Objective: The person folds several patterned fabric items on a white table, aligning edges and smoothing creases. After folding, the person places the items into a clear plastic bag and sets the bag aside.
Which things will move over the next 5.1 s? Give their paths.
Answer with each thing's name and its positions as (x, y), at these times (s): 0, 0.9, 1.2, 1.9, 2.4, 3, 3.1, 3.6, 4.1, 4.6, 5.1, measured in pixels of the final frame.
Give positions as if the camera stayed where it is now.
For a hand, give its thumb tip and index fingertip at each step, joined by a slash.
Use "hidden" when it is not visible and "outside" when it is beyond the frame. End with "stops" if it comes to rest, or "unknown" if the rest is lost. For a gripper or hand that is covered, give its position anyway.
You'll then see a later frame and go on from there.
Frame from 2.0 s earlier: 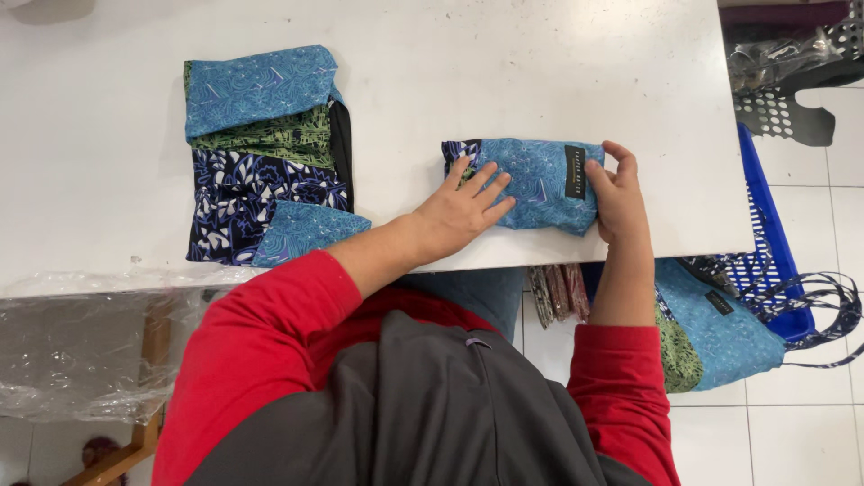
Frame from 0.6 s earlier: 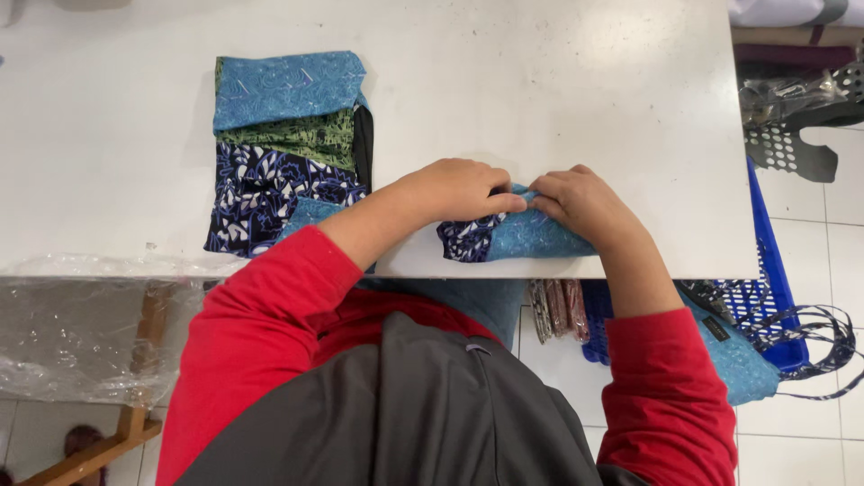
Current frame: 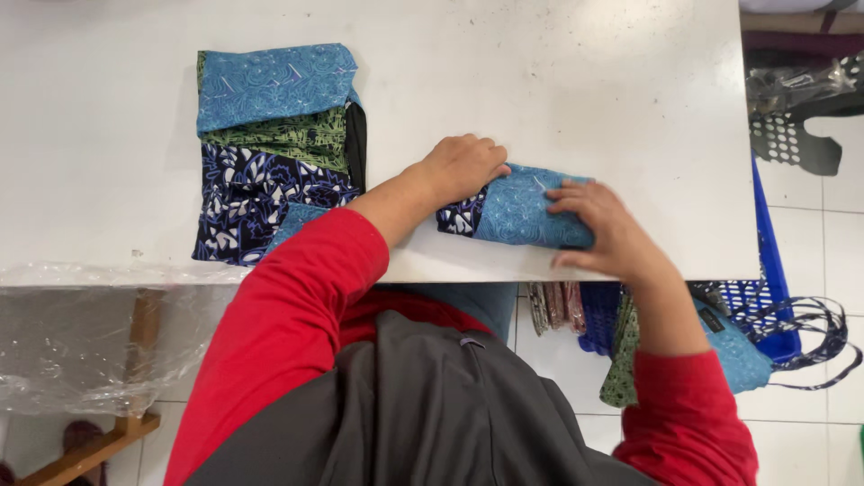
blue patchwork fabric bag with black label: (518, 207) (531, 197) (525, 185) (527, 153) (538, 153) stops
blue patchwork fabric bag with black label: (279, 155) (279, 155) (279, 155) (279, 155) (306, 164) (287, 150) (289, 153) (313, 118) (270, 154) (312, 161) (306, 167)
left hand: (509, 171)/(496, 163) (506, 249)/(533, 204) (487, 225)/(513, 204) (460, 242)/(483, 207) (276, 206)/(274, 165) (242, 262)/(245, 220) (233, 252)/(235, 217) (226, 63)/(228, 65) (224, 231)/(213, 212) (278, 142)/(280, 103) (282, 202)/(270, 180)
right hand: (553, 240)/(557, 198) (575, 182)/(592, 138) (567, 178)/(591, 141) (504, 184)/(506, 140) (491, 168)/(492, 142) (374, 237)/(346, 216) (385, 219)/(363, 201) (357, 66)/(369, 47) (373, 218)/(366, 190) (347, 219)/(333, 165) (355, 220)/(363, 188)

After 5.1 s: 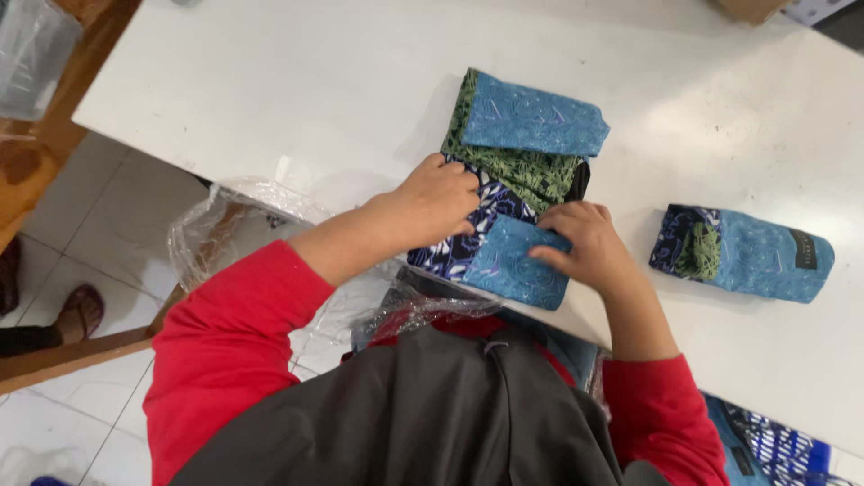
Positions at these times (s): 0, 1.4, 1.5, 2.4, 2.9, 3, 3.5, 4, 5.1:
blue patchwork fabric bag with black label: (510, 190) (526, 176) (525, 175) (524, 216) (527, 217) (522, 216) (512, 223) (505, 219) (502, 228)
left hand: (483, 217)/(474, 192) (531, 147)/(529, 150) (520, 152)/(515, 154) (487, 232)/(497, 223) (484, 241)/(519, 209) (484, 227)/(517, 213) (472, 243)/(508, 228) (521, 238)/(551, 207) (465, 226)/(480, 218)
right hand: (535, 254)/(544, 224) (514, 240)/(517, 198) (513, 240)/(516, 199) (530, 272)/(538, 247) (561, 264)/(591, 242) (562, 261)/(590, 241) (550, 265)/(574, 234) (554, 256)/(605, 213) (554, 241)/(556, 221)

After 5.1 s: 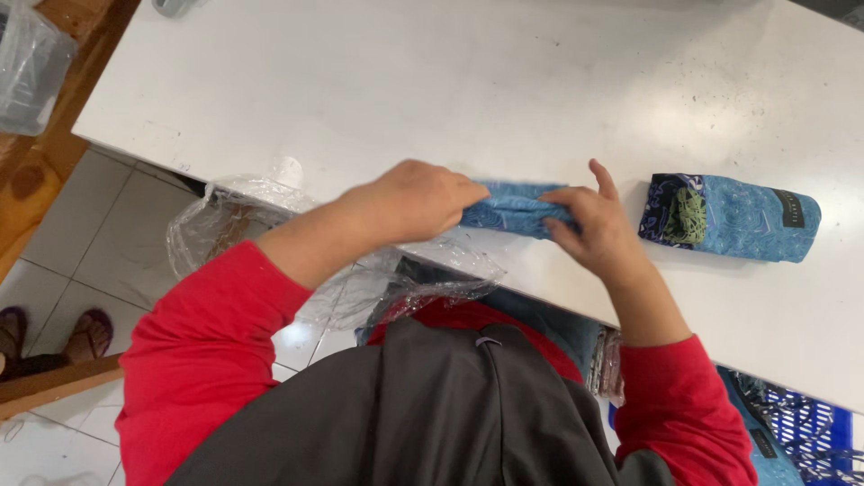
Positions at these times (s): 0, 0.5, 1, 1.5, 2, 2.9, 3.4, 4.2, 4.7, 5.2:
blue patchwork fabric bag with black label: (493, 209) (498, 195) (498, 174) (558, 152) (531, 157) (519, 167) (494, 132) (479, 130) (487, 142) (498, 138)
left hand: (456, 207)/(470, 199) (480, 157)/(469, 152) (490, 222)/(510, 164) (495, 186)/(513, 135) (517, 215)/(523, 142) (493, 190)/(517, 168) (454, 169)/(454, 97) (290, 109)/(279, 93) (370, 47)/(361, 29) (379, 40)/(367, 35)
right hand: (544, 218)/(544, 198) (548, 158)/(533, 153) (533, 156)/(537, 154) (622, 162)/(577, 129) (555, 163)/(553, 153) (549, 194)/(548, 177) (583, 179)/(638, 150) (621, 187)/(685, 166) (596, 101)/(608, 67) (609, 111)/(620, 104)

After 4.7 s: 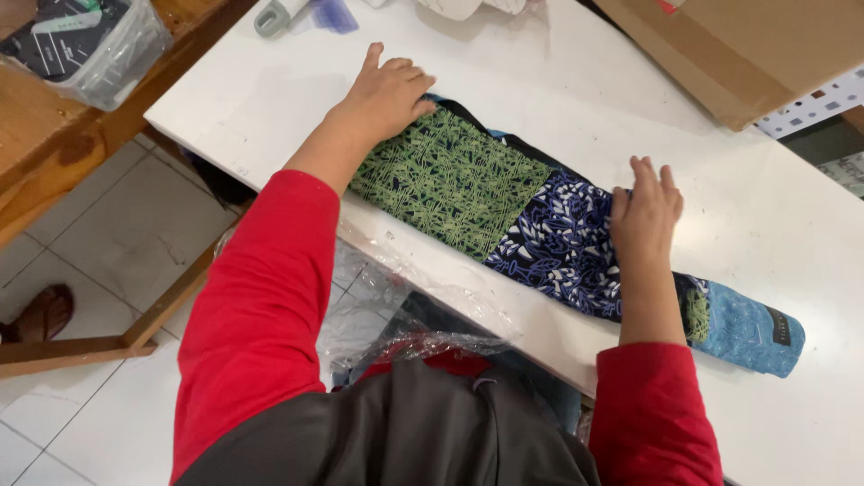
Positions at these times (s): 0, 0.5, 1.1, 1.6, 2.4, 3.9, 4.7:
blue patchwork fabric bag with black label: (516, 209) (521, 206) (556, 106) (497, 165) (491, 163) (498, 168) (475, 169)
left hand: (429, 106)/(425, 89) (435, 100)/(424, 93) (385, 55)/(391, 48) (374, 183)/(383, 158) (395, 176)/(403, 168) (383, 178)/(401, 174) (326, 166)/(354, 147)
right hand: (618, 195)/(633, 169) (623, 203)/(633, 199) (717, 206)/(733, 208) (605, 271)/(610, 257) (565, 249)/(567, 239) (561, 251)/(568, 240) (578, 290)/(583, 285)

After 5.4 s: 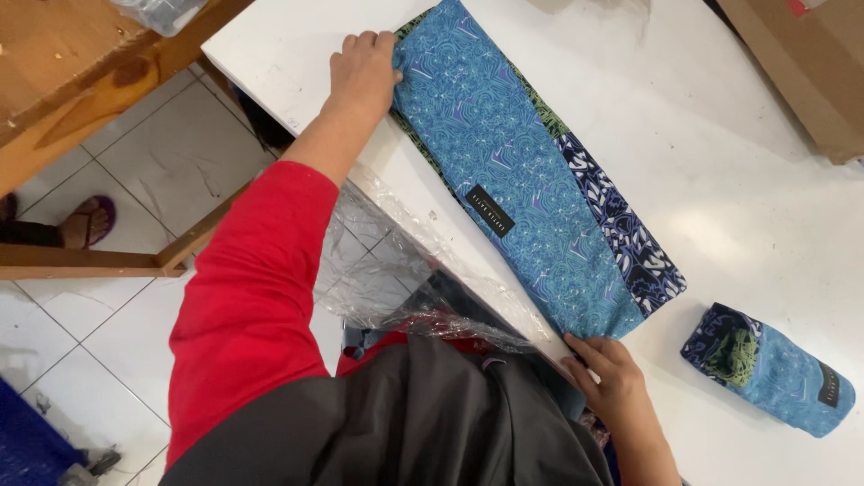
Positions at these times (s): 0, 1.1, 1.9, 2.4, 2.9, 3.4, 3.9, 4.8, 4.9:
blue patchwork fabric bag with black label: (524, 175) (539, 195) (560, 192) (587, 203) (591, 213) (607, 217) (602, 210) outside outside
left hand: (397, 75)/(389, 45) (502, 125)/(479, 95) (535, 121)/(521, 108) (557, 190)/(563, 136) (550, 171)/(551, 130) (598, 287)/(647, 295) (670, 101)/(667, 56) unknown
right hand: (568, 359)/(571, 337) (593, 126)/(597, 142) (614, 140)/(630, 129) (609, 202)/(638, 159) (674, 217)/(701, 196) (590, 371)/(645, 345) (656, 362)/(689, 348) outside outside

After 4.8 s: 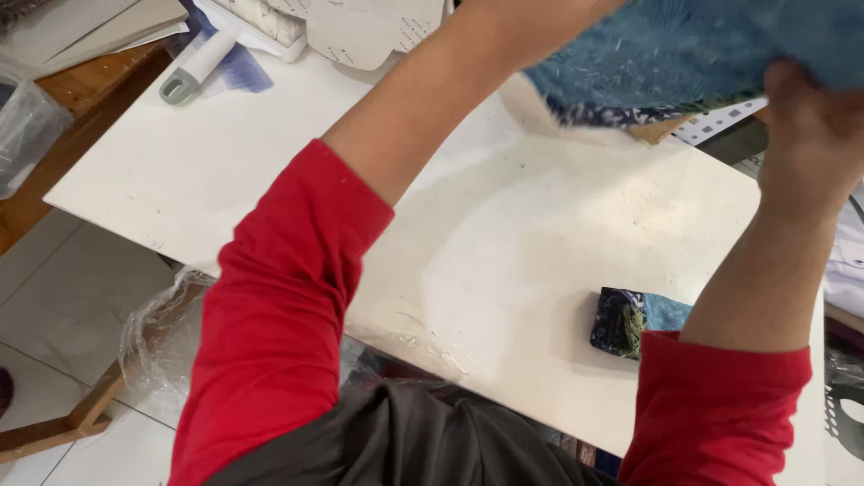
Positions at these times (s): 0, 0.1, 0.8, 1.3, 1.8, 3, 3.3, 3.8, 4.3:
blue patchwork fabric bag with black label: (689, 54) (717, 132) (496, 203) (490, 205) (491, 210) (482, 243) (482, 241) (503, 205) (485, 215)
right hand: (767, 81)/(794, 52) (702, 163)/(714, 143) (529, 288)/(541, 269) (461, 299)/(468, 259) (450, 275)/(460, 238) (474, 263)/(479, 220) (477, 265)/(478, 224) (565, 187)/(561, 173) (534, 224)/(537, 218)

